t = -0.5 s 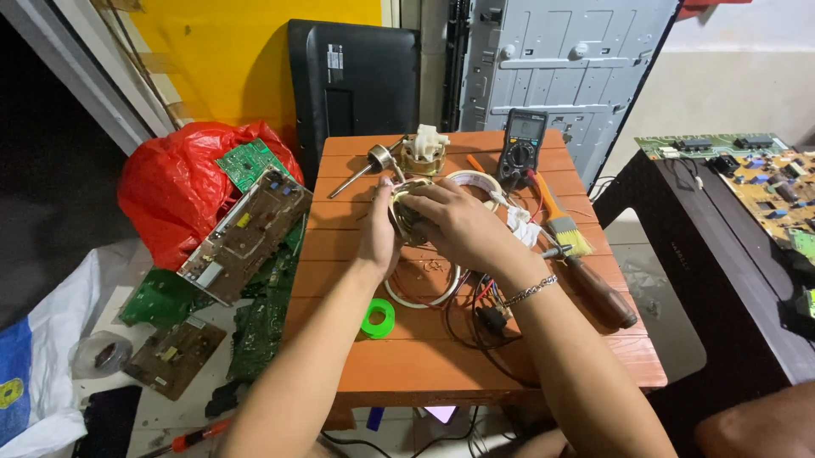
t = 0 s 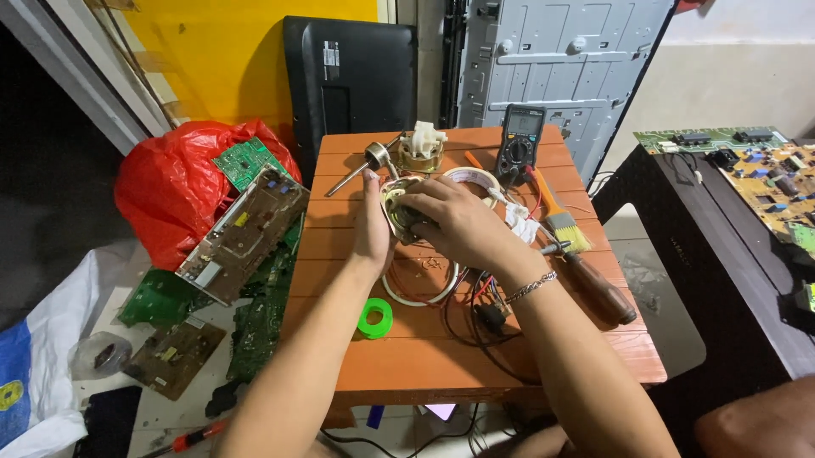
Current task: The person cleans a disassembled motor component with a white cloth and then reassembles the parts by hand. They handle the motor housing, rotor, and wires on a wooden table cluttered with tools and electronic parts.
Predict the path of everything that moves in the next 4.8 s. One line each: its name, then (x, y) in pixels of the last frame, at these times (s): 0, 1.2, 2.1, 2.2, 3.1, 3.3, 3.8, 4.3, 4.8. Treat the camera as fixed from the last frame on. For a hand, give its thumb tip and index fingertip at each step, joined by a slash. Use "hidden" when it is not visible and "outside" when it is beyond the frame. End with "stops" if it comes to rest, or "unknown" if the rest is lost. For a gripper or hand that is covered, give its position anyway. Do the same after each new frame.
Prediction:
round metal motor housing: (402, 209) (407, 187) (411, 189) (412, 190) (418, 191) stops
left hand: (389, 152)/(405, 164) (400, 182)/(388, 183) (404, 183)/(404, 188) (400, 181)/(399, 184) (409, 194)/(401, 183) (408, 190)/(394, 181) (409, 190)/(401, 181) (410, 192)/(404, 177) (411, 186)/(402, 167)
right hand: (413, 229)/(399, 201) (427, 180)/(425, 169) (419, 189)/(422, 165) (419, 188)/(423, 164) (416, 189)/(425, 173) (416, 184)/(420, 178) (421, 183)/(427, 186) (412, 194)/(417, 172) (417, 189)/(418, 169)

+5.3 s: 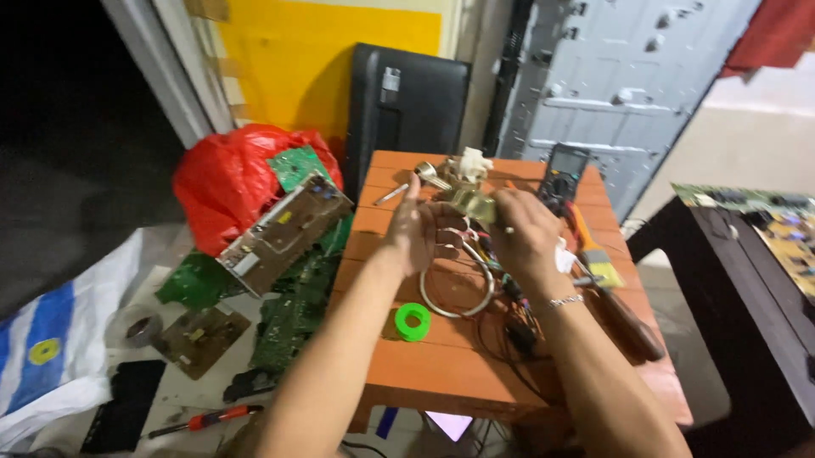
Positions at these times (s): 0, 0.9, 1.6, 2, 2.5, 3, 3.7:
round metal motor housing: (474, 206) (455, 212) (467, 198) (453, 212) (454, 217) (435, 213) (441, 218)
left hand: (410, 175)/(461, 217) (444, 185)/(449, 187) (463, 186)/(460, 182) (465, 183)/(458, 194) (466, 191)/(461, 205) (438, 191)/(432, 195) (449, 193)/(442, 207)
right hand: (487, 213)/(488, 196) (463, 216)/(461, 202) (478, 200)/(483, 180) (469, 207)/(473, 184) (469, 210)/(471, 188) (498, 264)/(506, 258) (492, 224)/(496, 209)

